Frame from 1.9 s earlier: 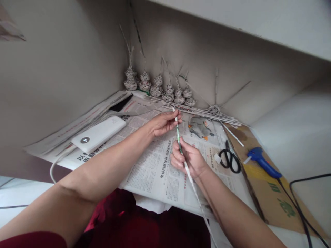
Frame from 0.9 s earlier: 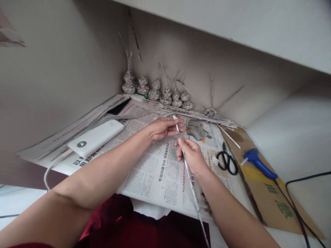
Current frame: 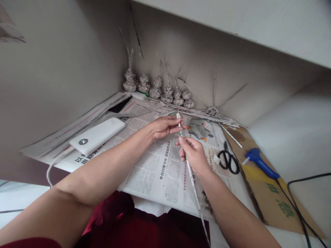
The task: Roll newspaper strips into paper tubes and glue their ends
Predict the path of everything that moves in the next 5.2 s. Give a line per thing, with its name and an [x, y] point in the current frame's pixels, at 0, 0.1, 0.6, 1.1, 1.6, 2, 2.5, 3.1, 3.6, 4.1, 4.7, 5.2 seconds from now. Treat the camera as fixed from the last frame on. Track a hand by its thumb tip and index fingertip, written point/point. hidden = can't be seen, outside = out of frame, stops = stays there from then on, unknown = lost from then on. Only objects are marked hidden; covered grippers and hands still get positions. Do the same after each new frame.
rolled newspaper tube with green mark: [190, 172] [190, 172] [190, 172] [194, 170] [192, 173] [190, 172] [190, 171] [193, 172] [200, 173] [195, 176] [194, 173] [195, 176]
left hand: [180, 121]/[182, 119] [180, 121]/[181, 119] [178, 119]/[179, 118] [175, 115]/[177, 114] [177, 119]/[178, 117] [176, 118]/[178, 117] [178, 121]/[179, 119] [179, 121]/[180, 119] [179, 120]/[180, 119] [181, 123]/[182, 122] [182, 122]/[183, 123] [183, 126]/[183, 123]
right hand: [181, 137]/[177, 144] [181, 137]/[177, 144] [184, 135]/[177, 144] [183, 136]/[183, 150] [181, 139]/[180, 150] [181, 139]/[178, 150] [182, 137]/[179, 146] [184, 136]/[184, 146] [185, 136]/[187, 147] [182, 137]/[178, 145] stops

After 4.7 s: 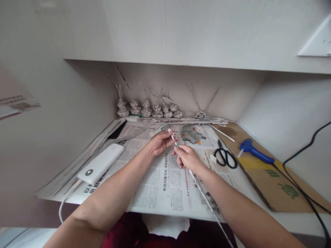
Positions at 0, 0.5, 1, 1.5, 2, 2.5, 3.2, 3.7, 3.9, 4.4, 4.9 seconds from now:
rolled newspaper tube with green mark: [193, 176] [194, 180] [193, 179] [194, 180] [195, 179] [196, 175] [191, 169] stops
blue hot glue gun: [252, 150] [252, 150] [252, 150] [252, 150] [250, 148] [232, 143] [198, 136] [196, 137] [196, 138] stops
right hand: [174, 146]/[174, 154] [175, 145]/[173, 153] [179, 144]/[179, 150] [187, 142]/[186, 145] [257, 157]/[258, 148] unknown

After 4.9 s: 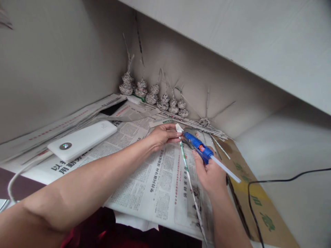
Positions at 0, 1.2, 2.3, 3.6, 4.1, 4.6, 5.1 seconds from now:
rolled newspaper tube with green mark: [188, 176] [190, 178] [190, 177] [190, 178] [189, 175] [189, 176] [194, 188]
blue hot glue gun: [200, 147] [200, 148] [199, 148] [198, 149] [198, 148] [199, 148] [269, 192]
right hand: [196, 153]/[197, 152] [196, 153]/[197, 152] [196, 154]/[196, 153] [195, 154]/[198, 157] [195, 154]/[199, 157] [198, 155]/[200, 156] [272, 201]/[273, 193]

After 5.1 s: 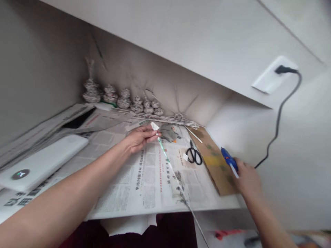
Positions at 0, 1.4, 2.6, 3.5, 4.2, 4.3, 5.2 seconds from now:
rolled newspaper tube with green mark: [174, 174] [167, 171] [169, 169] [172, 167] stops
blue hot glue gun: [229, 160] [210, 150] stops
right hand: [231, 165]/[231, 160] [155, 146]/[155, 153] [160, 146]/[157, 156] [161, 144]/[160, 155] [162, 144]/[161, 153] [161, 145]/[160, 154] [163, 144]/[165, 153]

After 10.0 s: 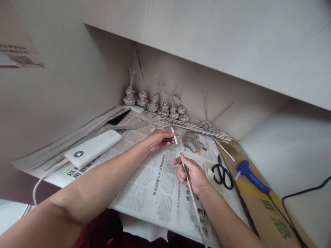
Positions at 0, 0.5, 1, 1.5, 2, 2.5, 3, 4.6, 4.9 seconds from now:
rolled newspaper tube with green mark: [188, 182] [188, 182] [189, 183] [189, 183] [187, 181] [185, 179] [212, 183] [205, 192] hidden
left hand: [176, 134]/[175, 135] [175, 134]/[174, 135] [173, 131]/[173, 133] [171, 127]/[174, 131] [167, 125]/[168, 128] [161, 121]/[162, 124] [162, 120]/[161, 124] [173, 136]/[168, 142] [173, 136]/[168, 142]
right hand: [181, 156]/[175, 163] [181, 156]/[174, 164] [181, 155]/[174, 164] [182, 156]/[174, 164] [180, 156]/[174, 165] [180, 160]/[177, 171] [207, 152]/[204, 157] [200, 160]/[202, 164] unknown

